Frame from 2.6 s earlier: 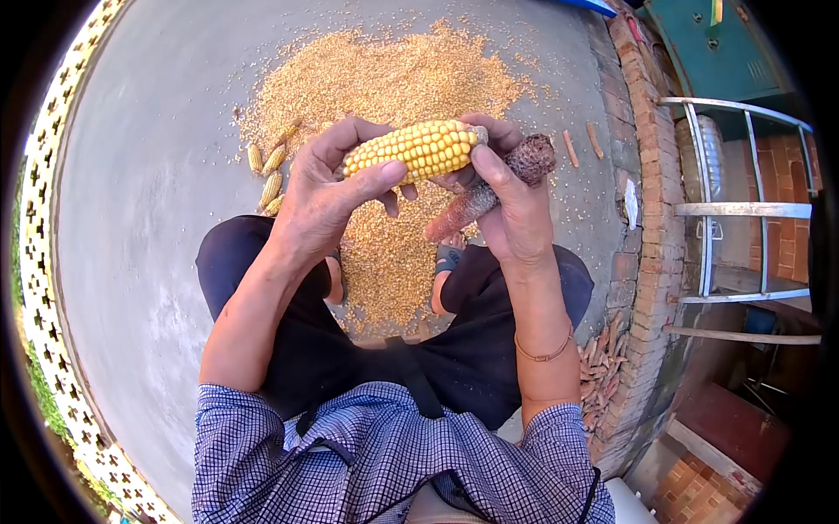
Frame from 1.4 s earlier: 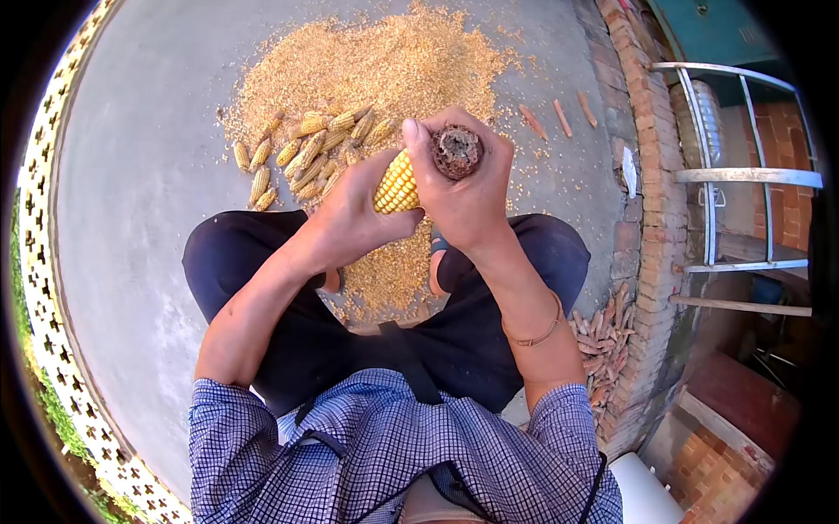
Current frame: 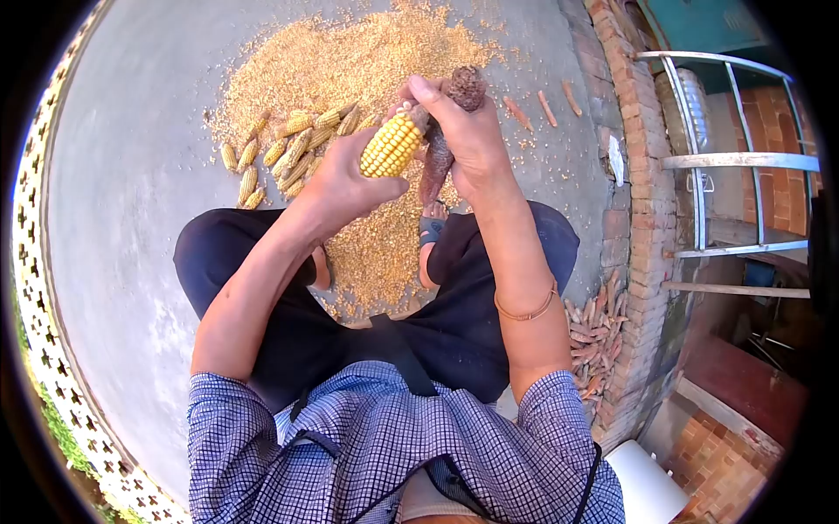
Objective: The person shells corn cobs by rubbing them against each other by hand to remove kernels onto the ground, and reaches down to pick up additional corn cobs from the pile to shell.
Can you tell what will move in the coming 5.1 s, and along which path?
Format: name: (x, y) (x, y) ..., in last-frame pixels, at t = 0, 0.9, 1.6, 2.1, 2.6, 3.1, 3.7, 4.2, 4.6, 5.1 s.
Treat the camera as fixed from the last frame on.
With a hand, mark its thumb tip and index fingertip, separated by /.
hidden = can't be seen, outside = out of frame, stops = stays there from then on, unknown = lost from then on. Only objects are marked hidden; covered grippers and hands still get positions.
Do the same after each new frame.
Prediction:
yellow ear of corn: (392, 143) (391, 130) (405, 148) (405, 150) (376, 156) (396, 123) (390, 122) (394, 148) (393, 131) (397, 131)
dark reddish bare corn cob: (444, 139) (449, 136) (445, 132) (447, 109) (401, 128) (430, 138) (428, 129) (425, 133) (413, 144) (432, 135)
left hand: (403, 187)/(399, 153) (416, 156)/(417, 153) (391, 118)/(412, 124) (401, 115)/(416, 113) (366, 101)/(398, 132) (384, 94)/(407, 121) (373, 96)/(406, 126) (382, 98)/(408, 130) (387, 97)/(411, 117) (375, 103)/(408, 137)
right hand: (414, 81)/(407, 95) (440, 69)/(428, 79) (417, 80)/(414, 93) (418, 82)/(425, 96) (367, 111)/(394, 84) (413, 75)/(414, 76) (412, 69)/(408, 81) (396, 81)/(410, 85) (387, 89)/(412, 70) (407, 68)/(410, 78)

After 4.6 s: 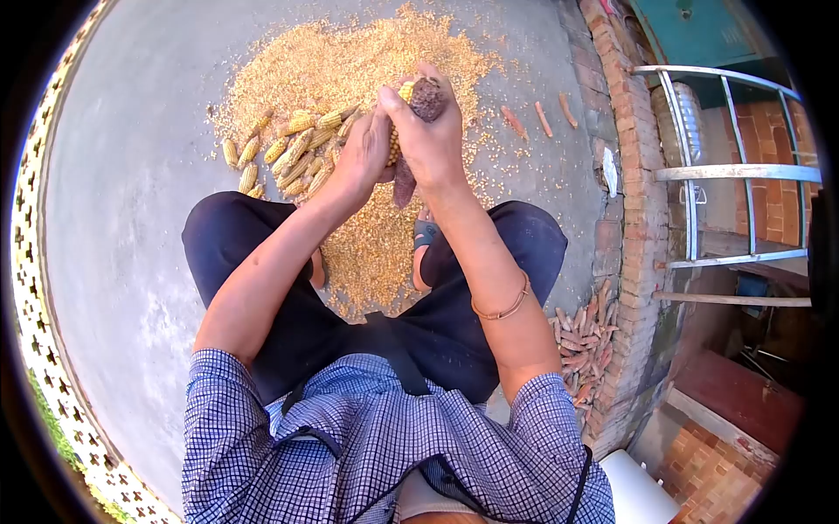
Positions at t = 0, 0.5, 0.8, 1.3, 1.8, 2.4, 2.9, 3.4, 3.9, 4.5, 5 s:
yellow ear of corn: (396, 128) (399, 128) (389, 119) (394, 117) (394, 140) (395, 125) (397, 111) (396, 132) (402, 119) stops
dark reddish bare corn cob: (414, 141) (433, 133) (420, 140) (419, 136) (431, 111) (417, 135) (417, 126) (436, 119) (430, 129) (438, 126) (437, 133)
left hand: (392, 96)/(413, 117) (381, 101)/(409, 134) (373, 93)/(400, 119) (388, 94)/(392, 117) (391, 96)/(400, 117) (395, 99)/(409, 118) (385, 91)/(389, 114) (394, 97)/(412, 133) (405, 114)/(393, 121) (389, 95)/(413, 129) (410, 132)/(388, 118)
right hand: (393, 88)/(416, 73) (412, 70)/(414, 80) (404, 76)/(407, 77) (404, 73)/(405, 83) (403, 76)/(413, 84) (398, 82)/(414, 84) (421, 59)/(407, 69) (417, 73)/(409, 90) (428, 67)/(415, 82) (450, 65)/(446, 77) (435, 74)/(429, 89)

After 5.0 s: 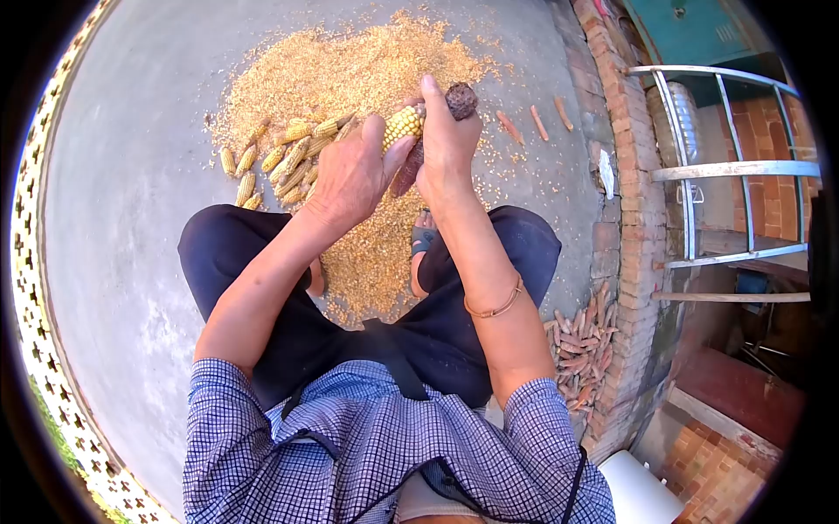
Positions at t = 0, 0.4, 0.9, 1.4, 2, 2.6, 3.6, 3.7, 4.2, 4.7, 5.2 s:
yellow ear of corn: (400, 130) (397, 121) (399, 139) (370, 118) (380, 126) (373, 149) (368, 113) (378, 119) (373, 122) (380, 123) (386, 124)
dark reddish bare corn cob: (430, 141) (427, 133) (431, 130) (393, 145) (412, 134) (409, 116) (405, 142) (402, 140) (399, 132) (425, 120) (410, 139)
left hand: (404, 141)/(382, 127) (395, 122)/(373, 130) (385, 107)/(410, 138) (351, 96)/(388, 103) (366, 101)/(400, 111) (366, 103)/(399, 105) (351, 88)/(382, 101) (366, 91)/(393, 96) (362, 91)/(389, 102) (387, 112)/(394, 115) (395, 123)/(371, 128)
right hand: (427, 83)/(422, 98) (435, 70)/(426, 83) (420, 75)/(416, 100) (362, 103)/(387, 78) (384, 79)/(398, 82) (377, 86)/(406, 87) (391, 74)/(389, 90) (384, 82)/(391, 88) (377, 78)/(381, 94) (406, 81)/(406, 103) (415, 75)/(401, 86)

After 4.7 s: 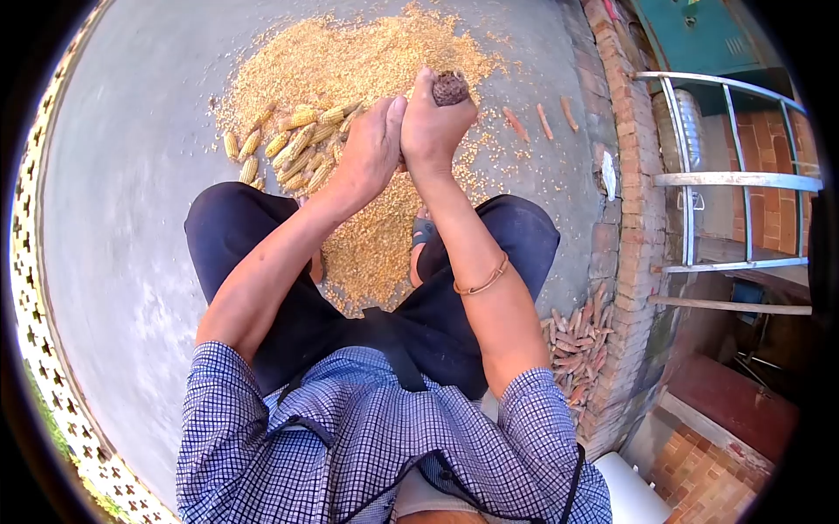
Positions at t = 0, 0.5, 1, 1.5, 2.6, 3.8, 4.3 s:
yellow ear of corn: (393, 110) (399, 111) (398, 112) (407, 126) (386, 103) (386, 136) (386, 117)
dark reddish bare corn cob: (438, 110) (423, 128) (421, 120) (435, 119) (408, 131) (421, 108) (403, 132)
left hand: (402, 99)/(407, 104) (409, 110)/(383, 115) (384, 89)/(392, 112) (402, 98)/(415, 100) (375, 77)/(402, 96) (383, 97)/(412, 110) (391, 97)/(413, 109)
right hand: (422, 70)/(420, 92) (431, 65)/(417, 75) (432, 56)/(418, 70) (435, 69)/(426, 83) (390, 70)/(394, 73) (395, 78)/(412, 92) (378, 75)/(392, 80)

